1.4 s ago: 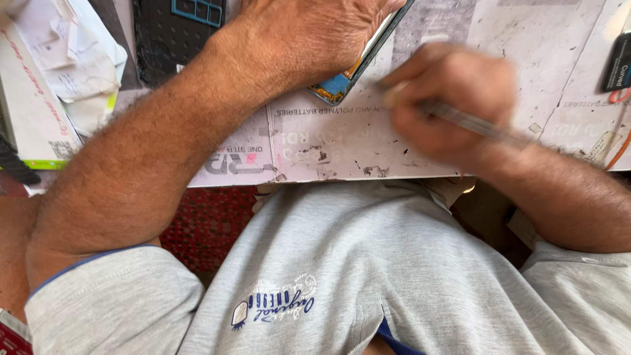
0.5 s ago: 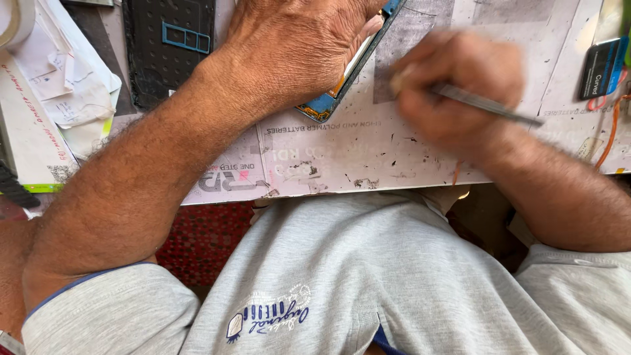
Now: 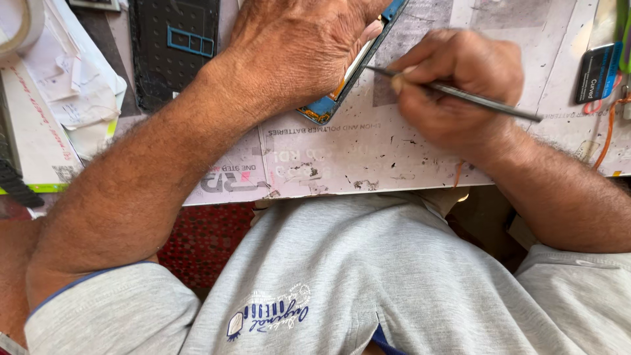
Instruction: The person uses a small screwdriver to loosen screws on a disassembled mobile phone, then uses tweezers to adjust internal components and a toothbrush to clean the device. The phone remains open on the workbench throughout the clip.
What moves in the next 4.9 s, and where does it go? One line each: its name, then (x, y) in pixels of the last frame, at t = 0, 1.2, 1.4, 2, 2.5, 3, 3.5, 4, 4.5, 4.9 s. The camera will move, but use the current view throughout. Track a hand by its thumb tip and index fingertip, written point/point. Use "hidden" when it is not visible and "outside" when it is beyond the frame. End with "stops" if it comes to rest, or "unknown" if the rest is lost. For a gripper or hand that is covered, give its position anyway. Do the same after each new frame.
metal tweezers: (454, 92) (447, 99) (464, 95) (450, 96) (445, 99) (469, 73) (449, 96) (460, 89) (437, 107) (439, 102)
left hand: (376, 31)/(393, 1) (376, 28)/(373, 14) (378, 27)/(370, 16) (377, 27)/(375, 15) (375, 30)/(368, 21) (374, 29)/(366, 12) (374, 29)/(369, 18) (373, 31)/(370, 17) (372, 29)/(361, 23) (371, 25)/(357, 16)
right hand: (395, 71)/(423, 76) (396, 70)/(423, 74) (407, 60)/(432, 69) (397, 69)/(425, 73) (403, 71)/(427, 78) (405, 60)/(415, 72) (397, 72)/(424, 79) (396, 59)/(420, 66) (395, 74)/(417, 79) (396, 75)/(419, 80)

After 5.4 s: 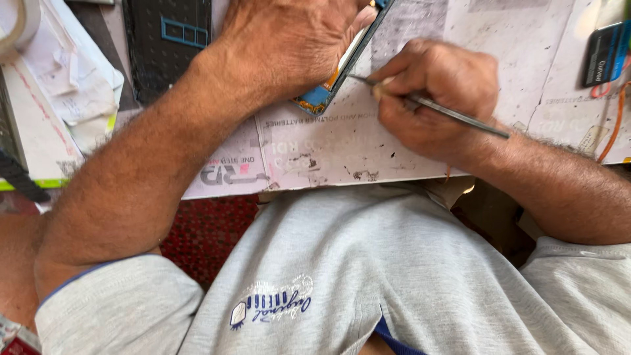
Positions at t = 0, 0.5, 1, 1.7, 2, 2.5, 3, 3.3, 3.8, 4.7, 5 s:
opened blue mobile phone: (336, 46) (337, 48) (341, 43) (339, 46) (338, 47) (346, 44) (349, 32) (347, 33) (349, 32) (343, 34) (343, 38)
metal tweezers: (429, 104) (447, 87) (438, 93) (475, 61) (447, 97) (487, 65) (485, 64) (465, 67) (495, 59) (463, 70) (465, 71)
left hand: (368, 18)/(352, 10) (367, 19)/(361, 4) (370, 22)/outside (368, 22)/outside (367, 27)/(367, 8) (380, 21)/outside (373, 22)/outside (371, 20)/outside (367, 20)/outside (370, 23)/outside (371, 22)/outside
right hand: (387, 72)/(409, 80) (393, 60)/(413, 68) (400, 46)/(417, 57) (409, 49)/(411, 68) (409, 42)/(417, 60) (425, 37)/(453, 45) (429, 27)/(458, 32) (423, 30)/(446, 38) (436, 18)/(445, 35) (415, 40)/(442, 43) (421, 32)/(441, 42)

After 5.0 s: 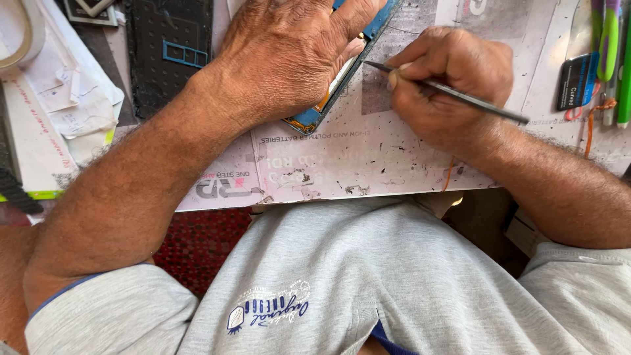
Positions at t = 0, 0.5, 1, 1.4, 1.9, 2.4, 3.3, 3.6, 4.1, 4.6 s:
opened blue mobile phone: (333, 60) (337, 58) (333, 57) (336, 56) (335, 56) (337, 57) (333, 58) (317, 46) (304, 33) (276, 36)
metal tweezers: (446, 90) (456, 82) (462, 76) (468, 73) (461, 77) (469, 87) (440, 116) (501, 124) (426, 119) (426, 119)
green and purple toothbrush: (608, 35) (608, 35) (608, 35) (608, 35) (608, 35) (608, 35) (608, 35) (608, 35) (509, 50) (426, 64)
left hand: (359, 46)/(378, 2) (357, 42)/outside (353, 43)/outside (355, 43)/outside (356, 42)/outside (364, 42)/outside (365, 42)/(363, 20) (343, 29)/(308, 17) (325, 57)/(281, 9) (312, 25)/(291, 17)
right hand: (404, 56)/(422, 64) (402, 52)/(426, 58) (408, 46)/(430, 55) (415, 36)/(438, 45) (419, 45)/(439, 51) (417, 40)/(436, 49) (392, 81)/(413, 85) (480, 50)/(481, 61) unknown

